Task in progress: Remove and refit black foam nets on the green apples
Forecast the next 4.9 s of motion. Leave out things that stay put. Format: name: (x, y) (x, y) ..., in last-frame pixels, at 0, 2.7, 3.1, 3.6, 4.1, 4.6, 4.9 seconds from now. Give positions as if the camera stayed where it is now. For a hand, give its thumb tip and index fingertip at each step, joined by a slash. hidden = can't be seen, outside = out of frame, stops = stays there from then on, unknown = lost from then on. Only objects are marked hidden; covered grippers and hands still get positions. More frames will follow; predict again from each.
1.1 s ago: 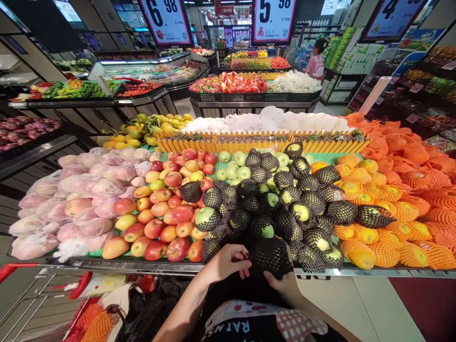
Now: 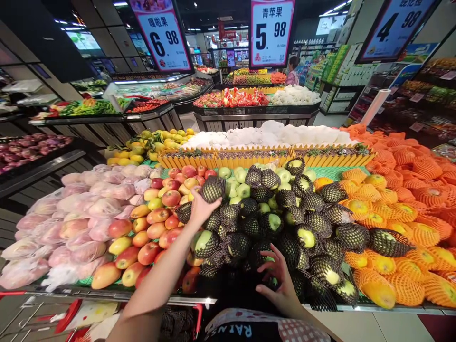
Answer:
green apple in black foam net: (212, 188) (221, 178) stops
black foam net: hidden hidden (177, 302) (251, 299) (254, 310) (272, 309) (281, 315)
left hand: (221, 199)/(202, 187) outside (174, 290)/(161, 301) (237, 291)/(240, 287) (245, 281)/(238, 295) (268, 311)/(263, 308) (270, 307)/(268, 309)
right hand: (258, 286)/(272, 247) (248, 313)/(246, 316) (232, 333)/(233, 300) (272, 310)/(275, 300) (279, 307)/(275, 289) (288, 307)/(281, 318) (299, 324)/(283, 315)

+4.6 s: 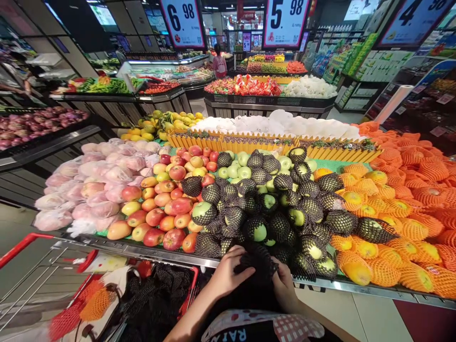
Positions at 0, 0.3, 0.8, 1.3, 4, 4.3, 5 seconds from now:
black foam net: (256, 266) (264, 273) (279, 274) (259, 265) (237, 259) (233, 244) (232, 246)
left hand: (253, 266)/(249, 265) (255, 264)/(253, 267) (277, 269)/(284, 257) (248, 251)/(252, 247) (220, 274)/(242, 242) (215, 256)/(232, 227) (215, 235)/(229, 225)
right hand: (270, 266)/(264, 274) (279, 282)/(266, 275) (276, 289)/(265, 282) (262, 284)/(258, 284) unknown

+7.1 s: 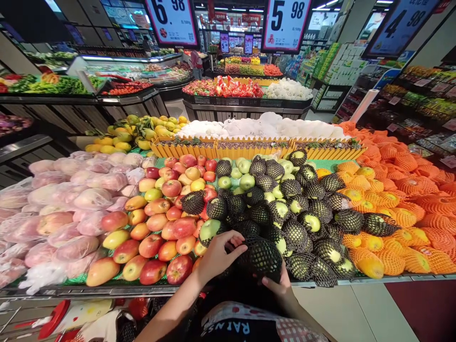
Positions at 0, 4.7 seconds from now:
left hand: (247, 246)/(245, 243) (217, 314)/(219, 315)
right hand: (264, 279)/(269, 250) (253, 293)/(247, 283)

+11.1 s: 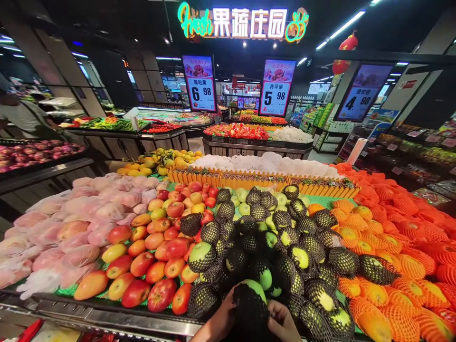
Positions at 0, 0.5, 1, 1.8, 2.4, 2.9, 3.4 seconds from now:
black foam net: (249, 312) (251, 321) (240, 307) (240, 334) (223, 244) (231, 210) (231, 213)
green apple: (251, 298) (258, 332) (245, 308) (239, 329) (223, 244) (237, 211) (236, 213)
left hand: (240, 299)/(250, 286) outside/(257, 302) (239, 327)/(242, 285) outside/(248, 299) (225, 251)/(221, 235) (240, 221)/(237, 204) (222, 230)/(218, 209)
right hand: (271, 318)/(269, 319) (271, 306)/(266, 311) unknown

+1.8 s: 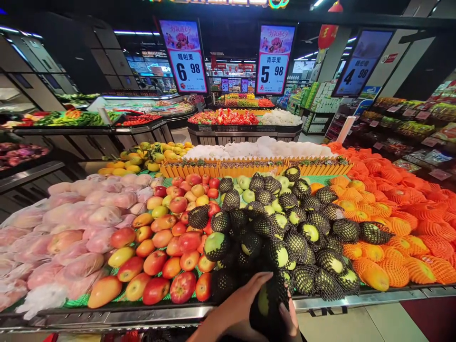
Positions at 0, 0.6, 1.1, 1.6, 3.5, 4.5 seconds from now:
black foam net: (272, 306) (240, 231) (238, 198) stops
green apple: (269, 302) (240, 231) (244, 197) stops
left hand: outside/(272, 276) (244, 237)/(235, 223) (248, 207)/(243, 191) (234, 218)/(226, 198) unknown

